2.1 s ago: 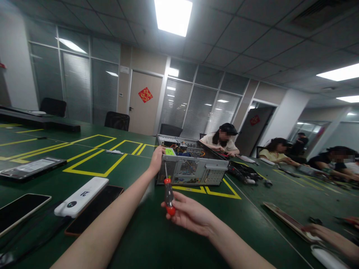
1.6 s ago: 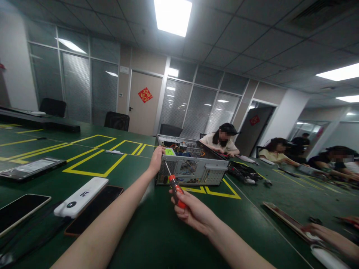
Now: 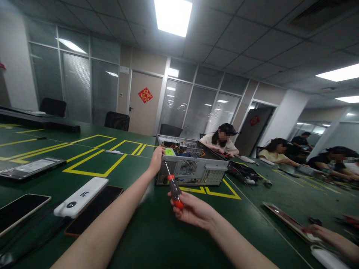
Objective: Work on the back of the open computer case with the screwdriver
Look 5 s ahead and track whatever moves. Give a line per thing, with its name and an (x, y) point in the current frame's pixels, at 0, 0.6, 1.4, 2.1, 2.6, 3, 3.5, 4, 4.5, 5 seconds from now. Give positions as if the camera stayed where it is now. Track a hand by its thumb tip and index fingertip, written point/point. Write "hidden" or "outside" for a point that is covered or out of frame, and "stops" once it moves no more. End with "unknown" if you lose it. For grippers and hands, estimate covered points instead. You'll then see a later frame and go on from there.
right hand: (179, 195)/(171, 194) (178, 192)/(171, 191) (178, 186)/(177, 195) (178, 187)/(178, 191) (181, 186)/(173, 191) (180, 186)/(178, 193) (180, 185)/(178, 194) (181, 186)/(176, 191) (175, 181)/(170, 187) (170, 180)/(165, 186)

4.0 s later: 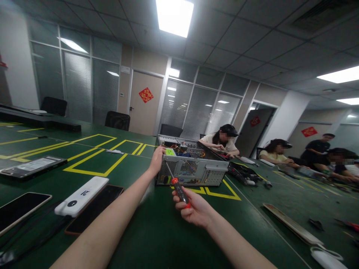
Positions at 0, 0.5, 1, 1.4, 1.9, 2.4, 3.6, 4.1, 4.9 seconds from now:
red and black screwdriver: (178, 188) (174, 187) (171, 185) (167, 187) (174, 186) (174, 187) stops
right hand: (181, 186)/(176, 191) (175, 181)/(171, 187) (170, 180)/(165, 185) (169, 184)/(161, 188) (174, 183)/(172, 189) (173, 183)/(171, 190) (172, 185)/(171, 192) (172, 183)/(170, 191) (170, 184)/(169, 190)

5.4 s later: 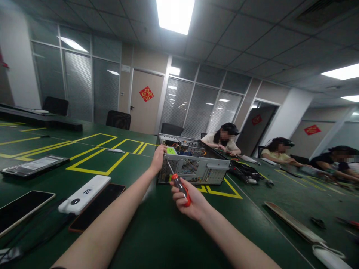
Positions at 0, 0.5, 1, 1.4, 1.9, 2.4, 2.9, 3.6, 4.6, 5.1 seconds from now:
red and black screwdriver: (178, 185) (174, 190) (168, 206) (168, 206) (166, 207) (166, 208) (166, 207) (160, 207) (165, 207) (164, 207)
right hand: (178, 178)/(173, 182) (174, 181)/(168, 186) (170, 199)/(163, 206) (168, 199)/(163, 207) (166, 199)/(162, 208) (165, 199)/(162, 208) (165, 199)/(161, 207) (164, 205)/(159, 206) stops

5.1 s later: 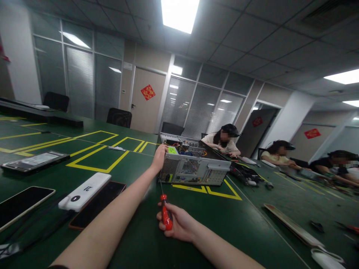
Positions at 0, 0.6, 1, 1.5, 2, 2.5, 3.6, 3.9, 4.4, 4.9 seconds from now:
right hand: (164, 203)/(158, 206) (165, 216)/(161, 218) (163, 218)/(161, 215) (164, 226)/(155, 219) (164, 220)/(161, 220) (164, 227)/(157, 220) (172, 218)/(161, 217) (173, 211)/(168, 213) (172, 226)/(161, 213) (168, 212)/(167, 217)

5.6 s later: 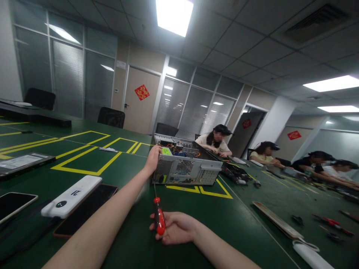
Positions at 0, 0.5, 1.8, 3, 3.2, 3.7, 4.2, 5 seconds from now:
red and black screwdriver: (158, 209) (161, 205) (161, 207) (164, 206) stops
right hand: (166, 227)/(152, 217) (159, 214)/(159, 219) (162, 223)/(155, 217) (165, 207)/(166, 214) (165, 207)/(164, 214) (164, 208)/(164, 215) (164, 207)/(165, 213) (167, 204)/(162, 210)

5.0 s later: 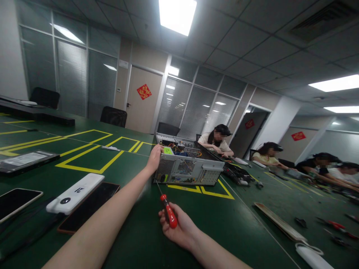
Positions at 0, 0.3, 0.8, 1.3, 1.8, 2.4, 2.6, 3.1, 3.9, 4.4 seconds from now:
red and black screwdriver: (167, 205) (166, 205) (165, 205) (162, 206) (164, 205) (162, 207) (162, 207) (163, 205) (165, 204) (158, 207)
right hand: (168, 203)/(163, 210) (169, 202)/(164, 210) (169, 202)/(160, 209) (167, 204)/(158, 210) (164, 209)/(161, 211) (164, 207)/(159, 210) (164, 206)/(158, 209) (166, 205)/(159, 208) (164, 204)/(163, 212) (165, 225)/(156, 213)

